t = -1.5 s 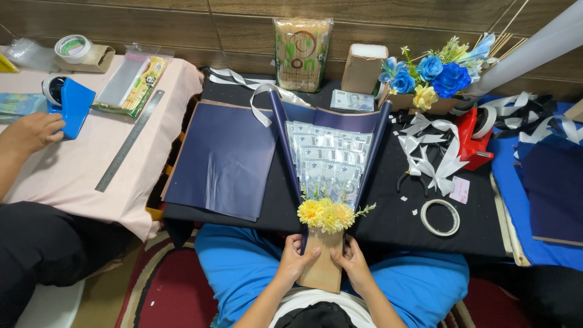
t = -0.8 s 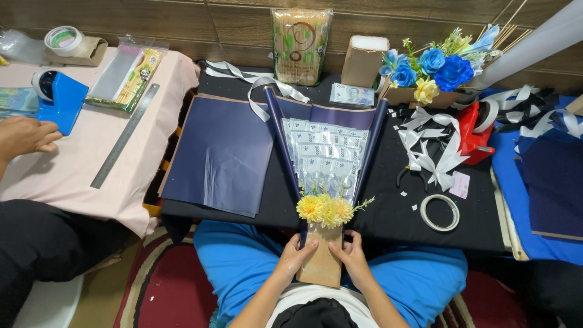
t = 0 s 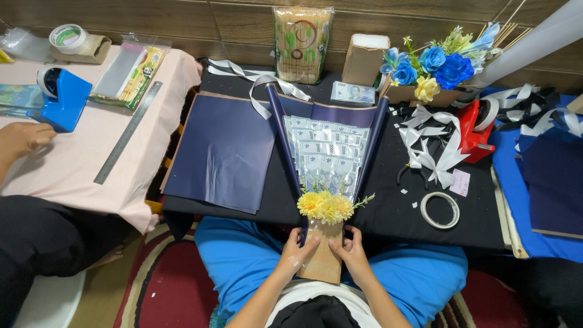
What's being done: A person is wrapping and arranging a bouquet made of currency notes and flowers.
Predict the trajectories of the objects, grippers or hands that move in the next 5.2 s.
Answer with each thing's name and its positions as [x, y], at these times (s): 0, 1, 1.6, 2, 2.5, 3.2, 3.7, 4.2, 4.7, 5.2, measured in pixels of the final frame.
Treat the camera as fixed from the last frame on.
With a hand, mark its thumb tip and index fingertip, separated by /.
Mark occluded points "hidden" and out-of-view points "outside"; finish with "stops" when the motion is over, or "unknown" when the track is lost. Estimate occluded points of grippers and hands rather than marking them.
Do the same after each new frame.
banknote bouquet with yellow flowers: [326, 174] [329, 155] [340, 167] [337, 166] stops
navy wrapping paper sheet: [221, 153] [221, 153] [221, 153] [221, 153] [217, 150] [219, 152] [226, 162] [240, 194] [228, 184] [236, 182]
left hand: [317, 240]/[307, 231] [319, 242]/[303, 221] [284, 225]/[274, 214] [260, 201]/[243, 185] [244, 189]/[242, 188] [243, 191]/[242, 190] [254, 204]/[255, 200] [215, 234]/[189, 250] [183, 224]/[170, 222] [200, 218]/[197, 220]
right hand: [333, 243]/[345, 228] [333, 249]/[355, 226] [343, 242]/[354, 231] [342, 238]/[355, 230] [354, 229]/[364, 228] [368, 229]/[377, 227] [308, 238]/[305, 217] [278, 238]/[276, 218] [277, 214]/[261, 191] [276, 218]/[275, 202]

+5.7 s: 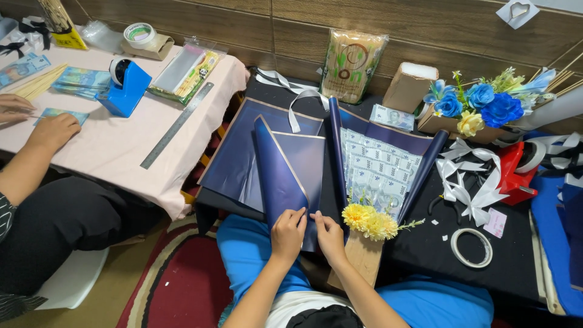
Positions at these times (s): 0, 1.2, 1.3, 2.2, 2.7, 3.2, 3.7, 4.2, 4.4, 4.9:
banknote bouquet with yellow flowers: [376, 185] [376, 185] [376, 185] [377, 188] [377, 188] [377, 185] [366, 187] stops
navy wrapping paper sheet: [289, 182] [291, 188] [291, 189] [307, 197] [312, 194] [316, 192] [318, 186] [317, 186] [319, 185] [322, 182]
left hand: [304, 216]/[305, 210] [282, 216]/[265, 215] [284, 216]/[267, 214] [303, 224]/[292, 217] [307, 224]/[296, 214] [317, 226]/[307, 219] [328, 228]/[318, 224] [328, 228]/[321, 227] stops
right hand: [318, 213]/[310, 218] [316, 224]/[320, 211] [319, 224]/[321, 212] [374, 256]/[384, 256] [376, 259]/[379, 251] [371, 259]/[368, 253] [361, 259]/[360, 253] stops

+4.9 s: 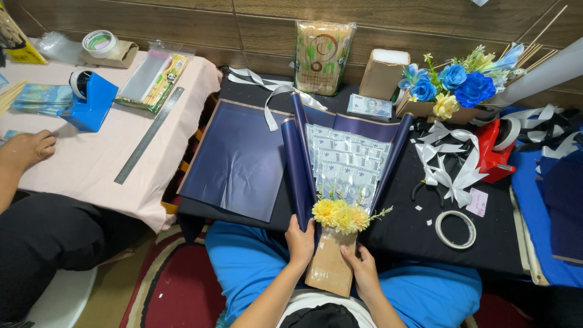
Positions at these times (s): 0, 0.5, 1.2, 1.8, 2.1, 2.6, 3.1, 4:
left hand: [312, 221]/[306, 223] [311, 218]/[306, 223] [315, 226]/[309, 224] [320, 228]/[314, 226] stops
right hand: [344, 250]/[345, 246] [344, 250]/[344, 247] [345, 251]/[351, 241] [345, 253]/[352, 241] [345, 253]/[352, 239] [345, 251]/[360, 237] stops

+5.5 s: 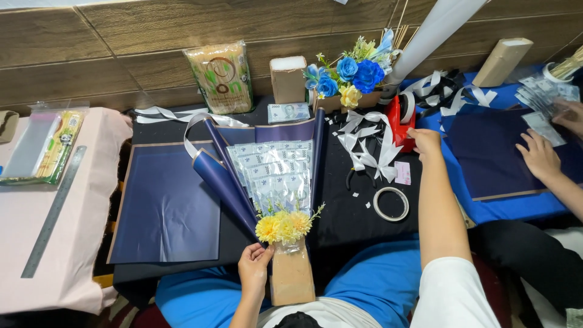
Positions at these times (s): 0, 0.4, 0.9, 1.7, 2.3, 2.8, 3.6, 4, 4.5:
left hand: [271, 248]/[263, 246] [271, 249]/[263, 247] [272, 250]/[265, 247] [272, 248]/[265, 247] [273, 247]/[265, 245] [257, 248]/[259, 244] [264, 254]/[257, 249] stops
right hand: [409, 129]/[410, 132] [412, 130]/[412, 131] [414, 138]/[413, 136] [402, 159]/[402, 161] [264, 264]/[259, 248] [267, 259]/[268, 253] stops

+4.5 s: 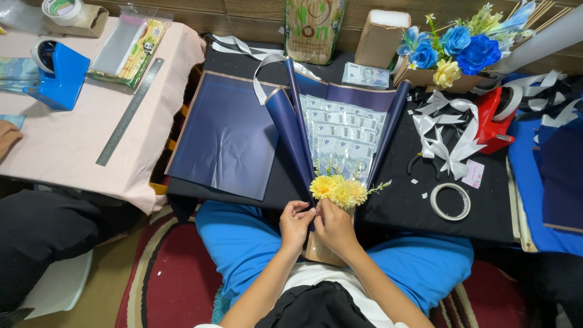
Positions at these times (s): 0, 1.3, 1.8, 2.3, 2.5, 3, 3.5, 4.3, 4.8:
banknote bouquet with yellow flowers: [340, 157] [340, 157] [341, 156] [341, 155] [342, 155] [345, 155] [357, 151] [345, 152] [350, 147]
navy wrapping paper sheet: [291, 143] [291, 144] [293, 140] [293, 141] [294, 141] [297, 147] [298, 159] [286, 155] [294, 157]
left hand: [315, 211]/[308, 205] [315, 213]/[310, 202] [313, 212]/[313, 203] [316, 216]/[312, 202] [315, 216]/[312, 203] [318, 207]/[314, 209] [304, 204]/[304, 201] [310, 205]/[296, 189] [323, 207]/[323, 193]
right hand: [318, 217]/[319, 212] [318, 218]/[323, 216] [319, 215]/[324, 215] [317, 213]/[323, 213] [320, 210]/[327, 211] [343, 231]/[366, 220] [358, 233]/[364, 225] [348, 230]/[365, 222] [350, 231]/[365, 221]

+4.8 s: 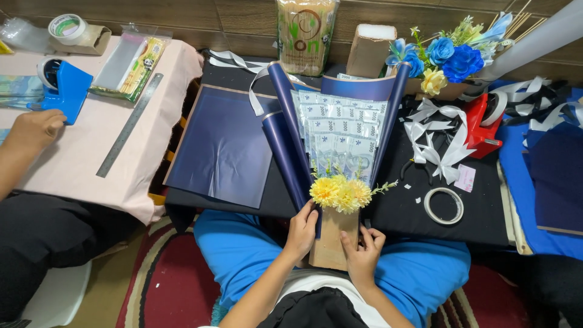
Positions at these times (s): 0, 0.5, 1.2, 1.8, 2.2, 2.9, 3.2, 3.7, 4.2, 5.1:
banknote bouquet with yellow flowers: [340, 155] [327, 155] [341, 156] [334, 161] [339, 156] [358, 174] [359, 173] [361, 175] [347, 167] [340, 172]
navy wrapping paper sheet: [286, 166] [284, 168] [287, 166] [284, 170] [284, 155] [286, 163] [301, 197] [299, 177] [287, 165] [269, 169]
left hand: [315, 213]/[315, 200] [329, 226]/[317, 202] [292, 211]/[320, 196] [283, 138]/[306, 130] [276, 77]/[311, 80] [274, 122]/[273, 125] [276, 119]/[275, 121] [257, 136]/[261, 135] [282, 188]/[271, 166] [333, 223]/[316, 212]
right hand: [342, 236]/[357, 227] [337, 239]/[355, 224] [345, 239]/[351, 223] [338, 242]/[347, 225] [344, 241]/[349, 223] [397, 249]/[395, 225] [397, 248]/[394, 226] [383, 241]/[387, 234] [357, 230]/[375, 215] [342, 229]/[361, 218]

